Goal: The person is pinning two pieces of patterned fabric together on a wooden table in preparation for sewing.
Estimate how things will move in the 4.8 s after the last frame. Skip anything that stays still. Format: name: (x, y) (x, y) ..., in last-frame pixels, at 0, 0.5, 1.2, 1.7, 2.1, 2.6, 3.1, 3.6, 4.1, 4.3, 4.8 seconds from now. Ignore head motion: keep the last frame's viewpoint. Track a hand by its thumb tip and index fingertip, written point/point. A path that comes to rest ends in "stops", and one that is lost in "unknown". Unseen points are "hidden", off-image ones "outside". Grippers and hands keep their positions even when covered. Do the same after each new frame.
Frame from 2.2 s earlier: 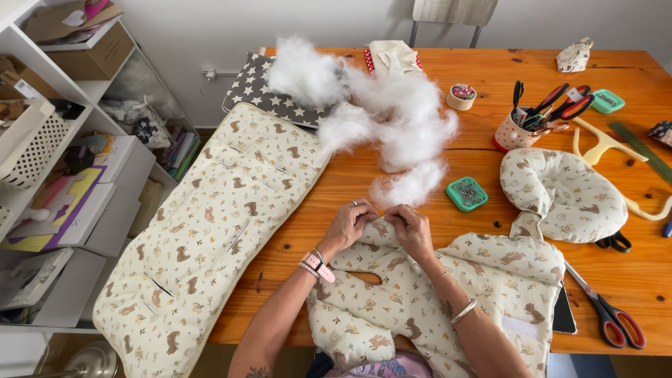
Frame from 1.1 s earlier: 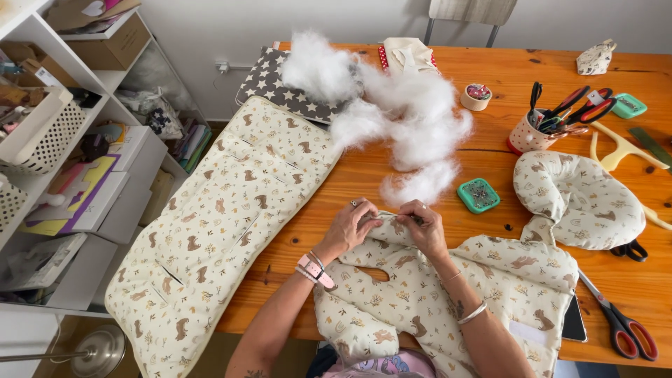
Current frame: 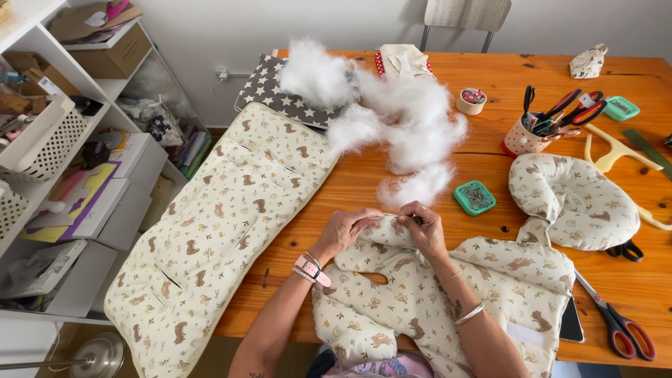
right hand: (392, 217)/(394, 217) (391, 219)/(393, 219) (396, 213)/(398, 214) (393, 216)/(396, 216) (393, 215)/(396, 215) (393, 215)/(395, 215) (396, 212)/(398, 214) (387, 214)/(388, 213) (390, 211)/(390, 214) (391, 211)/(391, 215) (440, 188)/(442, 183)

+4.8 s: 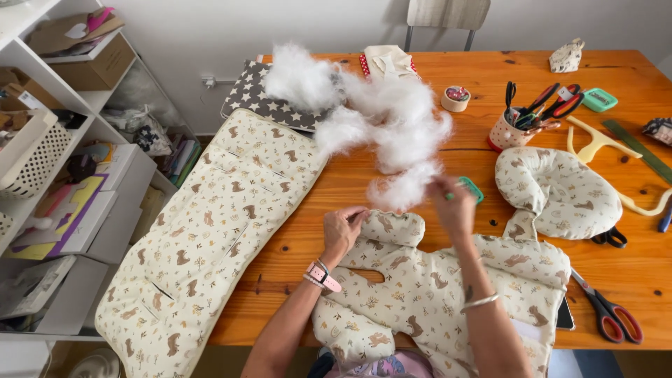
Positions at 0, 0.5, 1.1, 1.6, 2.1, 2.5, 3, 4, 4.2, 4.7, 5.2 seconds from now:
cream patterned padded seat insert with side bolsters: (433, 297) (432, 299) (432, 296) (431, 297) (433, 298) (433, 298) (434, 298) (429, 305) (430, 302) (407, 186) (369, 299)
left hand: (368, 215)/(369, 213) (368, 212)/(368, 213) (369, 214)/(372, 212) (370, 214)/(370, 214) (369, 216)/(369, 216) (366, 219)/(369, 216) (365, 217)/(367, 214) (385, 248)/(381, 215) (373, 244)/(373, 207) (362, 313)/(357, 288) outside
right hand: (429, 186)/(430, 181) (455, 179)/(456, 181) (378, 214)/(379, 218) (377, 217)/(372, 221) (377, 221)/(380, 220) (374, 216)/(378, 218) (376, 219)/(378, 208) outside/(540, 365) (519, 374)/(541, 367) (519, 89)/(518, 75) (281, 258)/(268, 265)

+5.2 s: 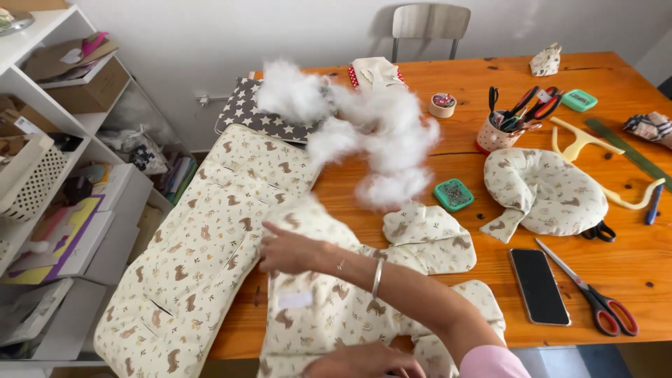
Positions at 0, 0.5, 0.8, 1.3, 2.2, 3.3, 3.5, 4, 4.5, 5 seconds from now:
cream patterned padded seat insert with side bolsters: (368, 299) (368, 296) (377, 301) (383, 297) (385, 299) (385, 299) (386, 299) (387, 294) (387, 296) (388, 299)
left hand: outside (414, 238)/(403, 205) (431, 256)/(423, 249) (444, 256)/(439, 246) (447, 238)/(447, 240) (452, 228)/(451, 225) (454, 226)/(448, 230) (451, 220)/(444, 224) (450, 219)/(446, 223) (451, 229)/(441, 224)
right hand: (280, 264)/(268, 272) (416, 243)/(417, 204) (430, 262)/(435, 238) (449, 251)/(450, 219) (455, 237)/(448, 231) (459, 227)/(455, 229) (457, 227)/(454, 227) (459, 197)/(460, 200) (465, 197)/(467, 198) (455, 233)/(455, 230)

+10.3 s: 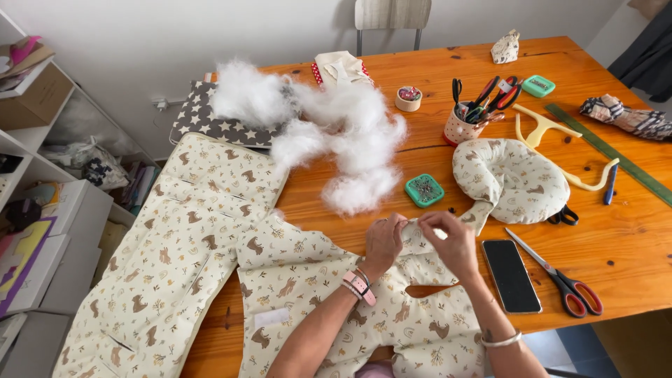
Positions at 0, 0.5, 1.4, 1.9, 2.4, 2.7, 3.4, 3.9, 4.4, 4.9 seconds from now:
left hand: (405, 222)/(404, 226) (410, 223)/(409, 228) (412, 228)/(411, 229) (405, 237)/(403, 233) (396, 237)/(399, 233) (398, 240)/(407, 222) (392, 237)/(403, 231) (398, 238)/(402, 239) (391, 234)/(399, 232) (392, 236)/(398, 235)

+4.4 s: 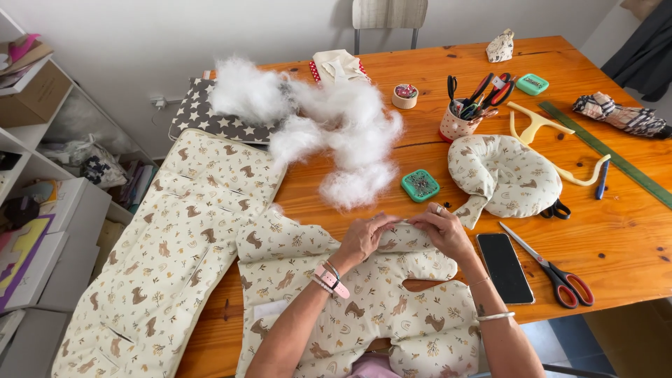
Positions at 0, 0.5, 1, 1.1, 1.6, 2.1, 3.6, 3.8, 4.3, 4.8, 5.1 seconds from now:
left hand: (389, 227)/(397, 226) (390, 230)/(396, 228) (394, 229)/(394, 231) (393, 230)/(392, 233) (401, 221)/(398, 225) (393, 222)/(396, 222) (403, 211)/(400, 217) stops
right hand: (414, 222)/(411, 224) (415, 223)/(409, 223) (414, 223)/(413, 224) (412, 224)/(411, 225) (417, 222)/(412, 215) (418, 213)/(419, 217) (420, 202)/(419, 197) (421, 187)/(427, 185) (430, 187)/(427, 186) (424, 186)/(423, 182) (409, 215)/(403, 205)

